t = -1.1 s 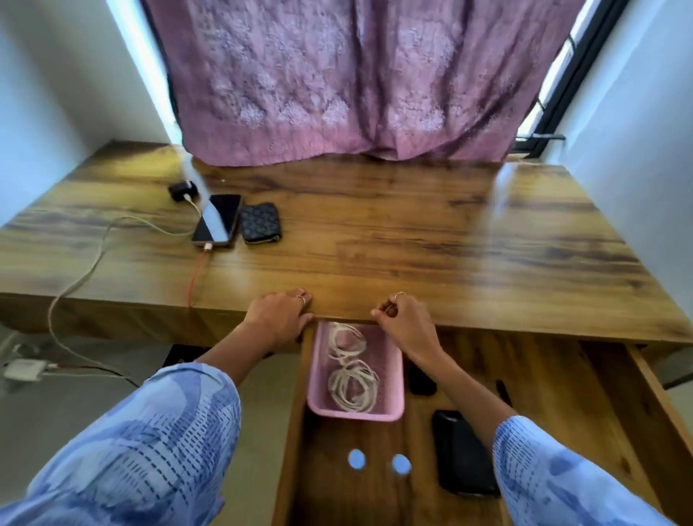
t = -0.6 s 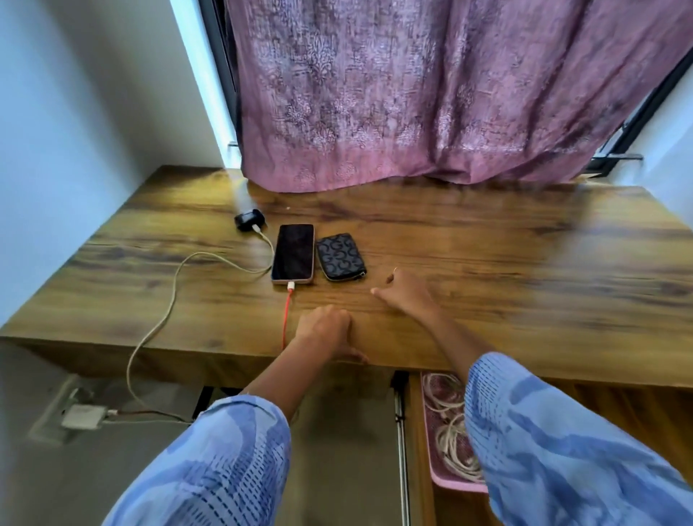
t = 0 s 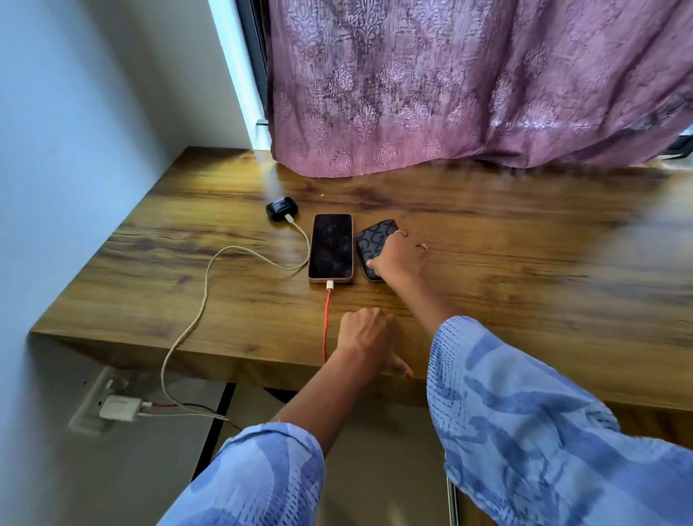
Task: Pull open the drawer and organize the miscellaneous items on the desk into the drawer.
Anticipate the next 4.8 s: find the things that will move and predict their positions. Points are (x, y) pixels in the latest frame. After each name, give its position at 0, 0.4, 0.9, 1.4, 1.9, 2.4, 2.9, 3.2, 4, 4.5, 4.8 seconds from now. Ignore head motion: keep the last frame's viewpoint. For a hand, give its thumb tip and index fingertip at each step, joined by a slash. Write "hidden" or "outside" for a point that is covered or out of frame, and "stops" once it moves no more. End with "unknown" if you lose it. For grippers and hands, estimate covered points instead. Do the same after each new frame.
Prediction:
dark patterned zip wallet: (376, 246) (440, 273) outside outside outside outside outside outside outside outside hidden
wooden desk drawer: (650, 428) (650, 428) (650, 428) (650, 428) (650, 428) (650, 428) (650, 428) outside outside (685, 498) (666, 468)
left hand: (409, 364)/(382, 336) (412, 369)/(400, 332) (592, 422)/(585, 369) (651, 442)/(637, 372) (637, 447)/(633, 373) outside outside outside outside outside/(616, 473) (646, 494)/(601, 417)
right hand: (374, 263)/(402, 238) (432, 284)/(464, 263) outside outside outside outside outside outside outside outside (689, 511)/outside

